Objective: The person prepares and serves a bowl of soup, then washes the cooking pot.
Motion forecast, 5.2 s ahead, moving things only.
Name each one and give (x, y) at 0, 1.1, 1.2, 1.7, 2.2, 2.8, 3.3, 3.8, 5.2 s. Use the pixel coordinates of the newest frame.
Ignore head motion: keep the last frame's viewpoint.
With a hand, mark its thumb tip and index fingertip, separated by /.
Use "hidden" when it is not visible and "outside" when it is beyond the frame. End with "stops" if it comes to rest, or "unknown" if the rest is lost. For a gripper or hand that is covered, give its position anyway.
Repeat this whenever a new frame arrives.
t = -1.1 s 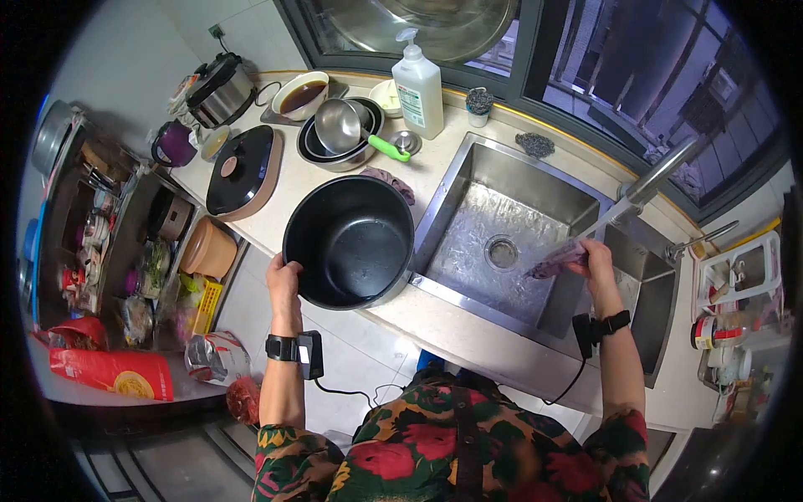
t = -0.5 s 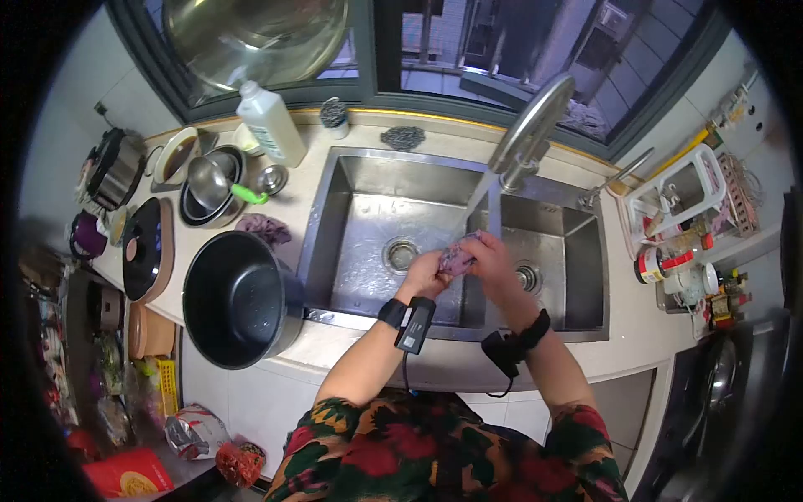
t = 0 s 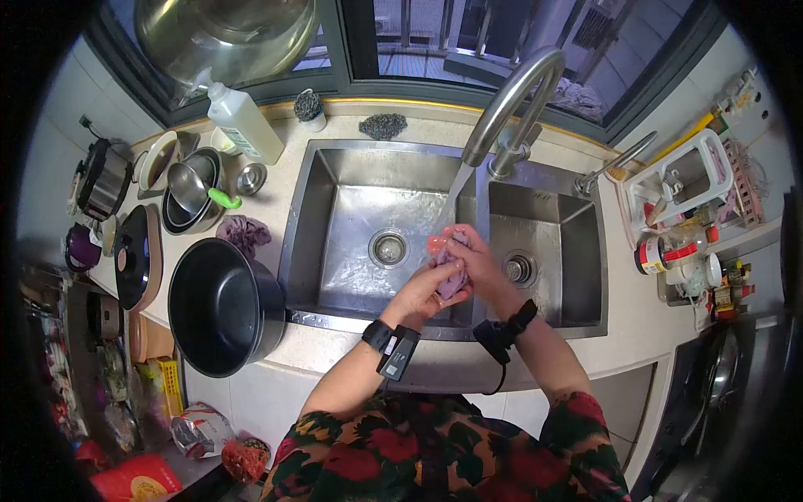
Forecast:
black inner cooking pot: (223, 307) (223, 307) (223, 307) (223, 307) (223, 307) (223, 300) (159, 350) (129, 382) (120, 385)
light purple dishcloth: (450, 266) (474, 266) (466, 294) (374, 323) (329, 326) (238, 312) (128, 319) (96, 343) hidden
left hand: (456, 257)/(463, 259) (474, 289)/(457, 277) (468, 307)/(455, 294) (364, 331)/(362, 318) (324, 337)/(321, 325) (188, 350)/(170, 344) (152, 403)/(146, 390) (133, 424)/(127, 415) (111, 417)/(109, 405)
right hand: (451, 239)/(443, 231) (486, 210)/(485, 217) (531, 165)/(530, 163) (550, 133)/(545, 133) (511, 164)/(510, 158) (236, 309)/(231, 285) (114, 308)/(112, 290) (93, 342)/(94, 339) (96, 360)/(98, 363)

